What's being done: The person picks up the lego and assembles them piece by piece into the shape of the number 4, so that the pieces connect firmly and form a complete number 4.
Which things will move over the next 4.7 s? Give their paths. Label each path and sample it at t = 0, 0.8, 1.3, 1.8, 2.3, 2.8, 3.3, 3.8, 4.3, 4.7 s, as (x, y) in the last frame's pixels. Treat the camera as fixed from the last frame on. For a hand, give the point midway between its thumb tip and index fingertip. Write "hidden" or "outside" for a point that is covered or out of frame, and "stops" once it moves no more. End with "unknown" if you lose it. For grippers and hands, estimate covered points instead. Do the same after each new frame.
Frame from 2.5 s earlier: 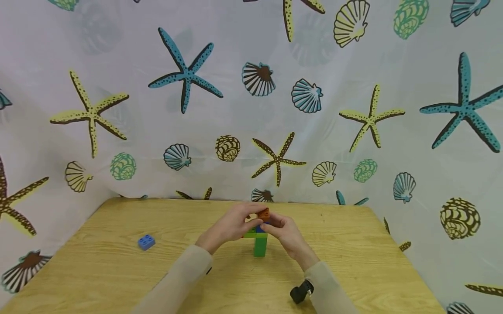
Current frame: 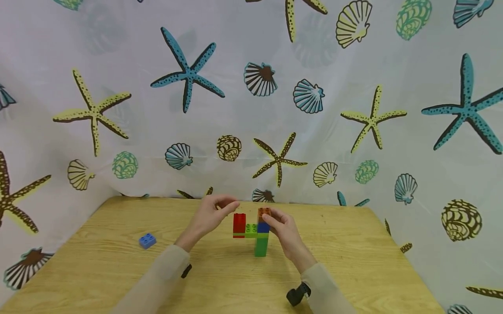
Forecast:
light blue lego brick: (147, 241) (147, 241) (147, 241) (147, 241) (147, 241) (150, 240) (158, 235) (173, 227) (185, 223) (196, 220)
left hand: (229, 199) (206, 204) (182, 212) (164, 219) (155, 225) (154, 230) (158, 226) (173, 218) (184, 215) (194, 211)

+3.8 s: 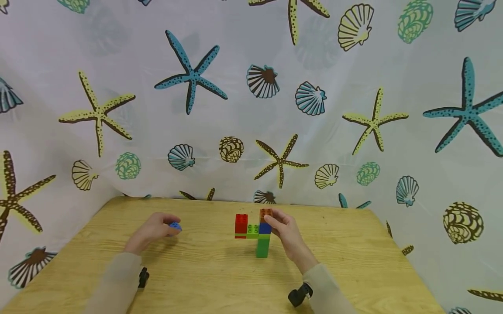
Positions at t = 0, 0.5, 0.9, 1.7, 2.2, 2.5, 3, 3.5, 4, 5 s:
light blue lego brick: (175, 228) (188, 224) (198, 221) (223, 213) (233, 212) (238, 211) (242, 215) (242, 217) (242, 218) (238, 210)
left hand: (175, 218) (186, 215) (196, 211) (218, 205) (228, 203) (232, 203) (235, 207) (234, 212) (235, 212) (231, 207)

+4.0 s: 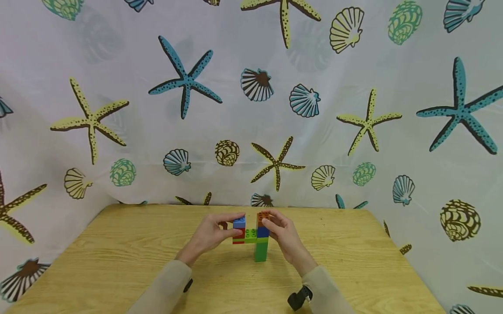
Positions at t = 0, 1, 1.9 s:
left hand: (232, 216) (228, 211) (224, 209)

